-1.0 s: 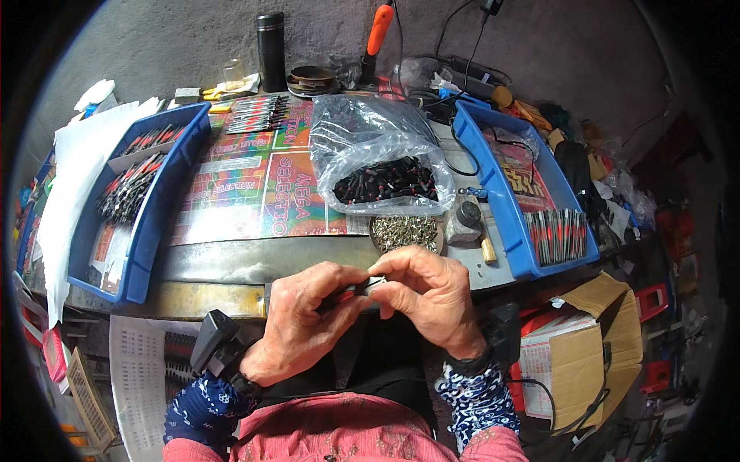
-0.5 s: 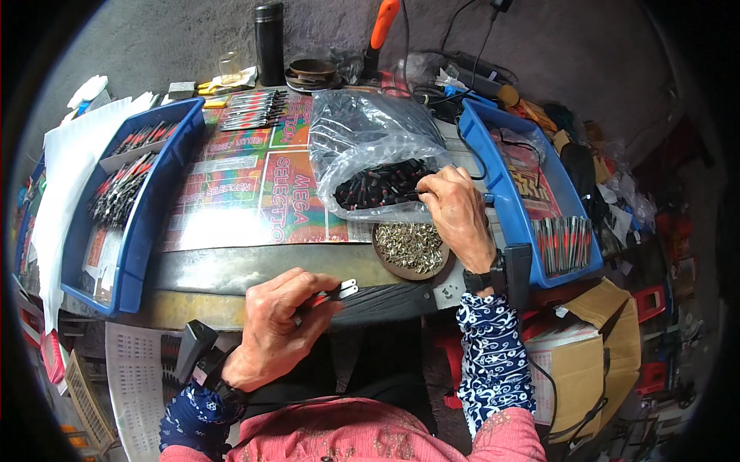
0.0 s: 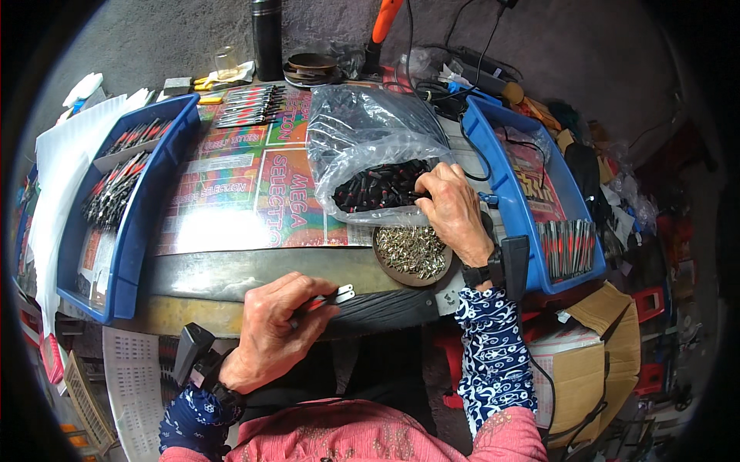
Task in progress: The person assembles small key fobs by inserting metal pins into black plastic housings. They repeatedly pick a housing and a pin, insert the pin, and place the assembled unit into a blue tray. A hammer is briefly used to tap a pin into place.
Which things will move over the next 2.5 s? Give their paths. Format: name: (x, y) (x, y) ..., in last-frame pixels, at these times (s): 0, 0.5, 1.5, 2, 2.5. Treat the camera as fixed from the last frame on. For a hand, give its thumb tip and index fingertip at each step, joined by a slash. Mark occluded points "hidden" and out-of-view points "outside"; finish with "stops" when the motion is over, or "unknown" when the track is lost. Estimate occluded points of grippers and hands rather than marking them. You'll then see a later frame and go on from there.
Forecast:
red and black handle with metal tip: (325, 300) (326, 313) (337, 373) (337, 382) (337, 385)
small black plastic housing: hidden (415, 213) (370, 363) (363, 375) (362, 380)
left hand: (331, 309)/(331, 290) (333, 325)/(333, 304) (341, 377)/(349, 362) (345, 385)/(350, 371) (348, 388)/(352, 372)
right hand: (422, 199)/(425, 188) (426, 222)/(424, 204) (385, 362)/(372, 348) (367, 379)/(359, 362) (363, 386)/(363, 369)

